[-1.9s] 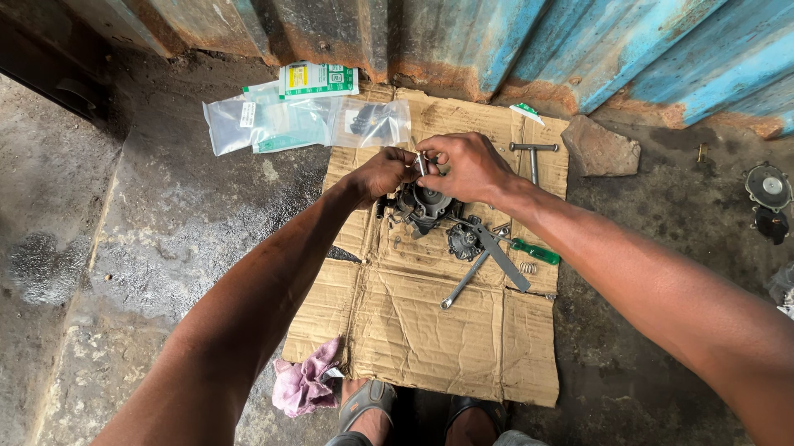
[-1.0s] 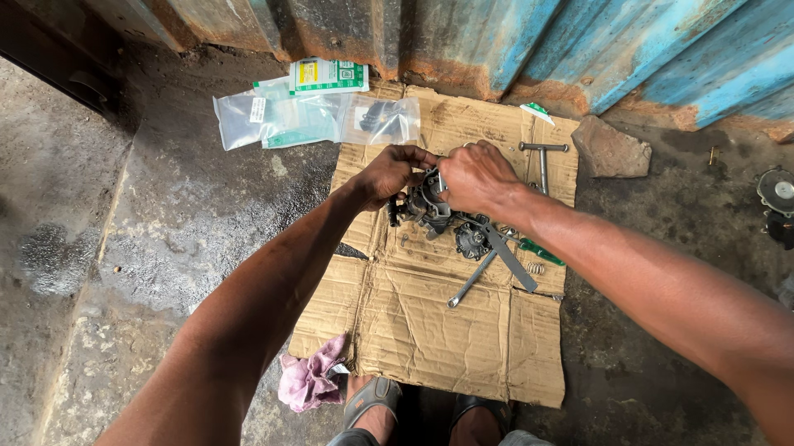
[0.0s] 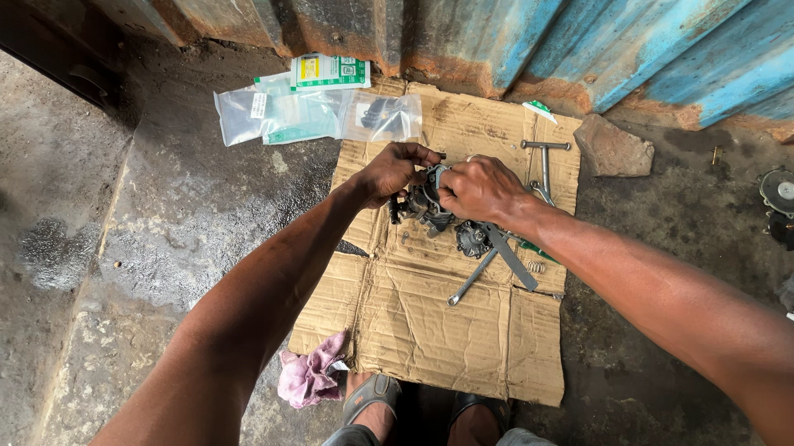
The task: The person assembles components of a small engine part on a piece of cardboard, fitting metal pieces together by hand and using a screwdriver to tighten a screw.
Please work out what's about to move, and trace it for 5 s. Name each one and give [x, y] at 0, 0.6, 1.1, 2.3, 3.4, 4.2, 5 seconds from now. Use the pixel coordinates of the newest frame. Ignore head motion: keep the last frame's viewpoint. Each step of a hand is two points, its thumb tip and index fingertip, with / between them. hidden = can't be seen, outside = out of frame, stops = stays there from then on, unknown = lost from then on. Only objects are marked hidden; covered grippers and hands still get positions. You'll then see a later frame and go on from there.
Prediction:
left hand: [419, 182]/[435, 164] [421, 182]/[437, 164] [424, 182]/[439, 162] [420, 183]/[435, 165] [421, 178]/[427, 166] [421, 180]/[430, 168] [425, 171]/[422, 177]
right hand: [450, 187]/[453, 190] [444, 193]/[454, 190] [444, 196]/[450, 185] [445, 195]/[450, 193] [454, 177]/[456, 169] [424, 147]/[447, 174] [404, 171]/[442, 190]

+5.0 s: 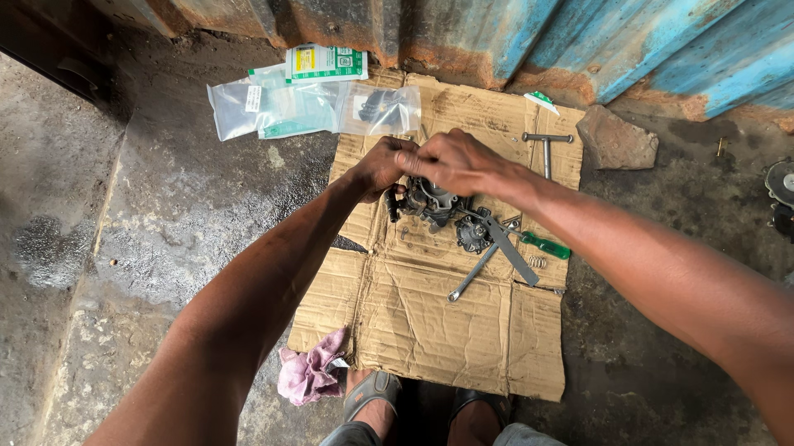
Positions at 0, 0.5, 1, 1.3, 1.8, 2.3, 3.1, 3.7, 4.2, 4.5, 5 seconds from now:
round grey metal engine part housing: [434, 198] [435, 189] [433, 190] [433, 191] [434, 193] [430, 195] [434, 190] [432, 191] [399, 170] [381, 173] [377, 166]
small silver metal lever: [437, 175] [437, 175] [435, 176] [436, 176] [435, 177] [432, 176] [436, 176] [432, 176] [398, 154] [380, 158] [376, 152]
left hand: [425, 165]/[422, 171] [413, 168]/[426, 163] [424, 175]/[420, 163] [427, 177]/[420, 160] [427, 175]/[421, 164] [422, 175]/[416, 164] [426, 177]/[423, 163] [417, 179]/[424, 167] [374, 152]/[384, 144] [362, 158]/[370, 149] [357, 150]/[365, 144]
right hand: [404, 165]/[442, 185] [458, 175]/[465, 166] [457, 180]/[464, 178] [458, 181]/[464, 182] [456, 182]/[463, 182] [454, 176]/[468, 179] [488, 181]/[486, 176] [485, 196]/[481, 196] [488, 182]/[478, 184] [477, 178]/[476, 170] [438, 200]/[435, 204]

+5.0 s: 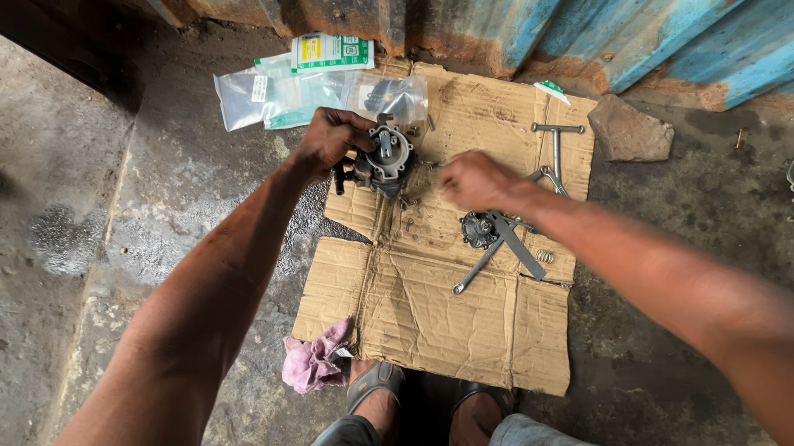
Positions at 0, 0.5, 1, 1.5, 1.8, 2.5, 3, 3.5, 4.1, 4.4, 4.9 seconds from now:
round grey metal engine part housing: [387, 159] [360, 165] [379, 174] [380, 176] [381, 174] [380, 175] [415, 176] [398, 174] [398, 176] [407, 177] [387, 173]
small silver metal lever: [386, 144] [360, 150] [379, 161] [381, 163] [382, 162] [382, 161] [416, 164] [398, 162] [400, 165] [407, 166] [386, 159]
left hand: [367, 142]/[375, 136] [342, 151]/[350, 140] [361, 158]/[370, 148] [364, 162]/[372, 149] [364, 162]/[371, 150] [364, 161]/[372, 148] [399, 162]/[406, 151] [380, 162]/[388, 149] [386, 165]/[391, 152] [393, 167]/[400, 152] [370, 160]/[376, 148]
right hand: [448, 194]/[446, 198] [412, 210]/[413, 207] [437, 144]/[439, 144] [412, 130]/[414, 128] [414, 128]/[422, 131] [419, 139]/[417, 137] [439, 123]/[443, 117] [456, 121]/[466, 120] [460, 144]/[460, 141] [457, 201]/[467, 192] [477, 194]/[479, 189]

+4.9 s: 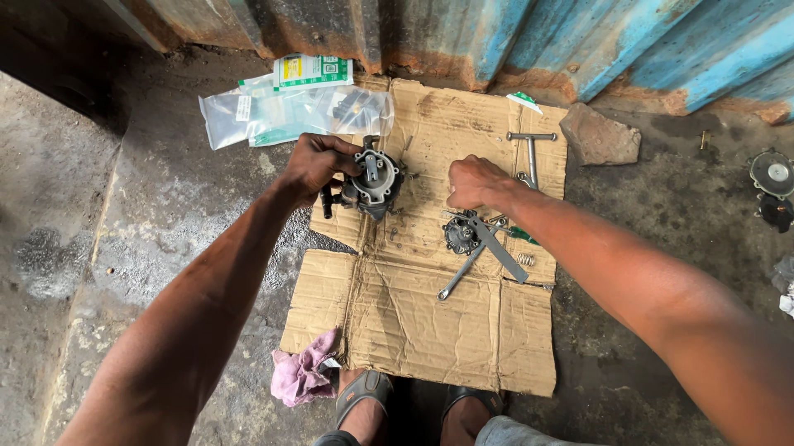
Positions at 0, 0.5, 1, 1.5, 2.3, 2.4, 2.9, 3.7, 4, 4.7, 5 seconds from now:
round grey metal engine part housing: [372, 181] [391, 177] [418, 186] [408, 193] [420, 196] stops
small silver metal lever: [371, 167] [390, 165] [420, 174] [410, 181] [418, 180] stops
bunch of small metal screws: [456, 198] [462, 196] [457, 202] [478, 162] [455, 159] [454, 159] [448, 166] [444, 164] [446, 165] [463, 156] hidden
left hand: [355, 169]/[360, 157] [373, 163]/[380, 152] [407, 175]/[408, 168] [406, 170]/[404, 165] [428, 167]/[427, 163] [431, 166]/[428, 163] [438, 162]/[432, 159] [432, 168]/[435, 160] [442, 168]/[435, 164] [431, 162]/[430, 165] [431, 162]/[430, 165]
right hand: [462, 199]/[464, 193] [469, 207]/[465, 200] [468, 208]/[469, 208] [479, 153]/[460, 144] [446, 144]/[436, 145] [445, 146]/[436, 146] [434, 142]/[431, 153] [438, 147]/[435, 139] [440, 147]/[436, 141] [443, 147]/[442, 142] [442, 154]/[438, 148]

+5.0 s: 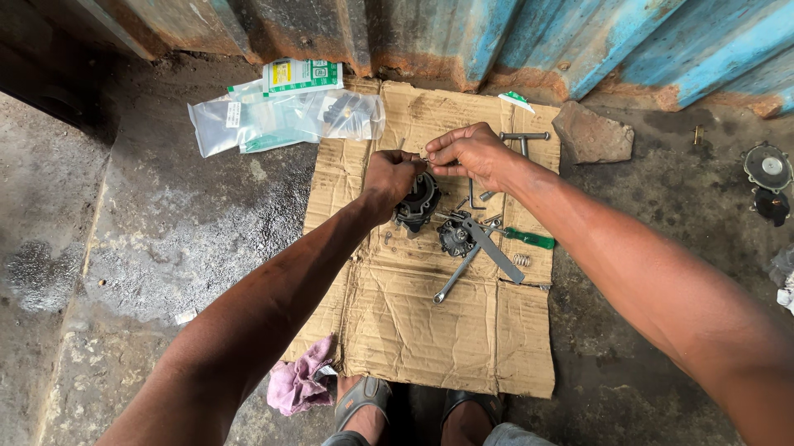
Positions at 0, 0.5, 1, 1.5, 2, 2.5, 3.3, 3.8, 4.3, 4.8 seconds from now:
tiny metal screw: [423, 159] [418, 163] [420, 163] [434, 167] [423, 173] [424, 174] [420, 180] stops
right hand: [434, 158]/[430, 152] [425, 161]/[421, 159] [424, 160]/[424, 161] [439, 162]/[438, 166] [432, 182]/[430, 172] [433, 181]/[431, 175] [427, 181]/[429, 179] [437, 179]/[435, 180] [433, 181]/[437, 178] [435, 186]/[432, 176]

